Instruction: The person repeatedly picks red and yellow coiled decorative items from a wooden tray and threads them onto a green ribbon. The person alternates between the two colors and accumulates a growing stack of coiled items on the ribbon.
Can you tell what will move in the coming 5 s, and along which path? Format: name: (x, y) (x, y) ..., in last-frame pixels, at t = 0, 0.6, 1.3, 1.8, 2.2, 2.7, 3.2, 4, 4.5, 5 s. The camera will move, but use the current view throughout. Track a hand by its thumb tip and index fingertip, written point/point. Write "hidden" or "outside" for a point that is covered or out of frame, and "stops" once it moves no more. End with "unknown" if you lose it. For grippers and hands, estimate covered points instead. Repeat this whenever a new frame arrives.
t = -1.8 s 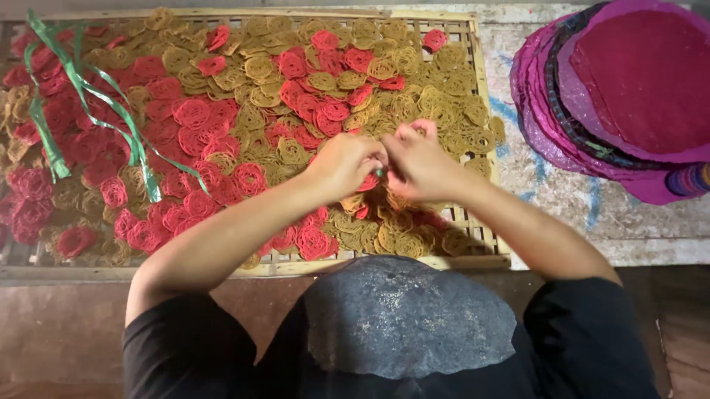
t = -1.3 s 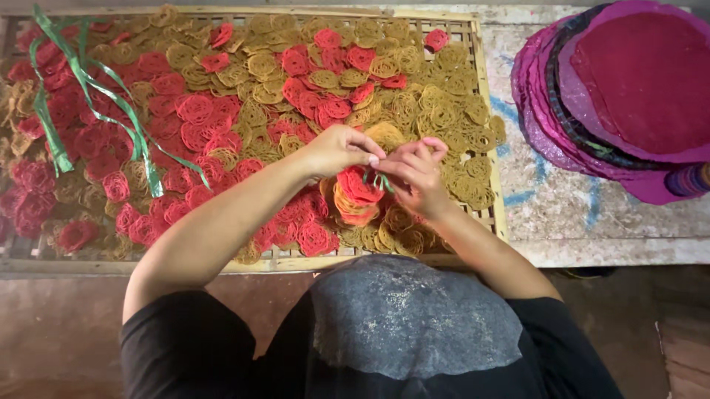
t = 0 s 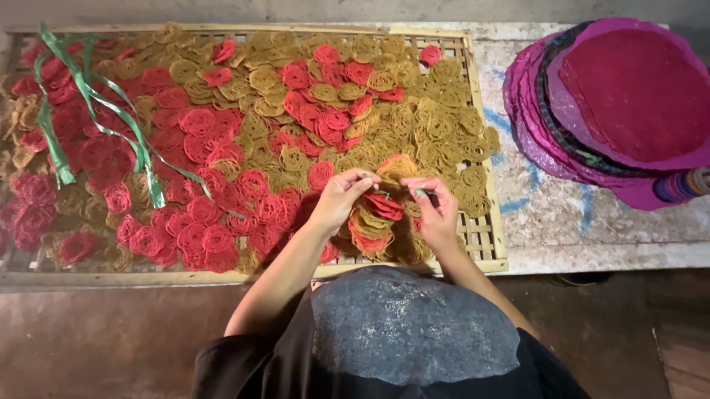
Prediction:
bundle of red and yellow coils on green ribbon: (379, 211) (389, 195) (393, 207) (387, 209) (391, 210) (389, 214) (380, 211) (387, 211) (378, 221) (361, 199)
left hand: (371, 180)/(378, 180) (372, 182)/(379, 178) (396, 190)/(402, 187) (395, 186)/(398, 179) (401, 192)/(409, 183) (400, 194)/(401, 190) (388, 186)/(391, 182) (385, 191)/(388, 183) (337, 193)/(354, 197) (305, 166)/(351, 190)
right hand: (416, 190)/(414, 190) (424, 185)/(420, 185) (413, 178)/(405, 173) (406, 187)/(408, 182) (410, 191)/(414, 188) (403, 189)/(410, 182) (391, 200)/(401, 187) (402, 199)/(412, 197) (415, 218)/(421, 216) (415, 204)/(402, 166)

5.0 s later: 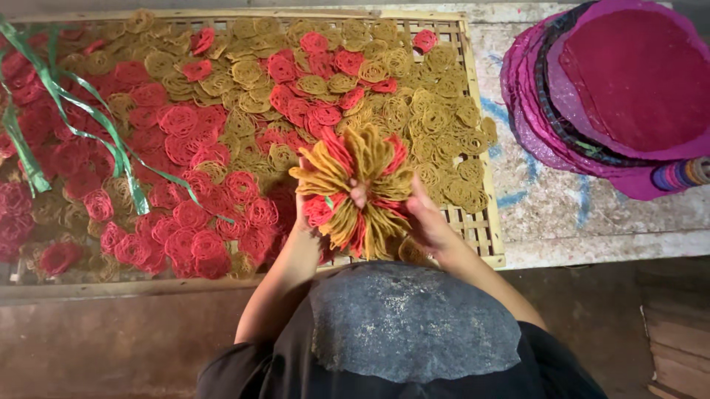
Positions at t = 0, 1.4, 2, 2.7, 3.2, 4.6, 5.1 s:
bundle of red and yellow coils on green ribbon: (356, 193) (374, 182) (364, 204) (368, 204) (369, 213) (354, 216) (355, 211)
left hand: (298, 160)/(345, 184) (346, 170)/(390, 177) (347, 187)/(374, 190) (361, 192)/(360, 180) (341, 184)/(369, 196) (333, 189)/(328, 164) (345, 197)/(328, 163)
right hand: (411, 197)/(397, 158) (410, 189)/(406, 177) (388, 202)/(385, 192) (369, 209)/(368, 199) (387, 211)/(386, 204) (361, 206)/(361, 201) (361, 201)/(363, 197)

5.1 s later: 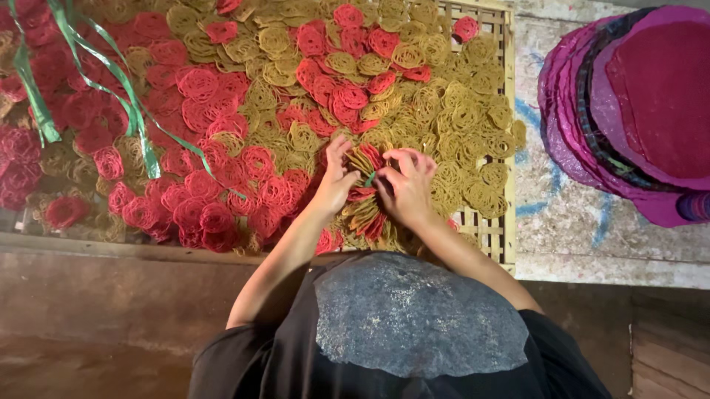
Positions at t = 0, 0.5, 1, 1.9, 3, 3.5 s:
bundle of red and yellow coils on green ribbon: (367, 191) (371, 192) (378, 192) (394, 175) (392, 187) (393, 178)
left hand: (358, 176)/(343, 138) (358, 163)/(359, 142) (372, 183)/(366, 141) (389, 169)/(371, 126) (409, 181)/(407, 135) (386, 175)/(373, 127)
right hand: (376, 181)/(379, 177) (396, 189)/(395, 184) (392, 177)/(389, 173) (408, 174)/(432, 126) (406, 158)/(407, 145) (395, 230)/(389, 177)

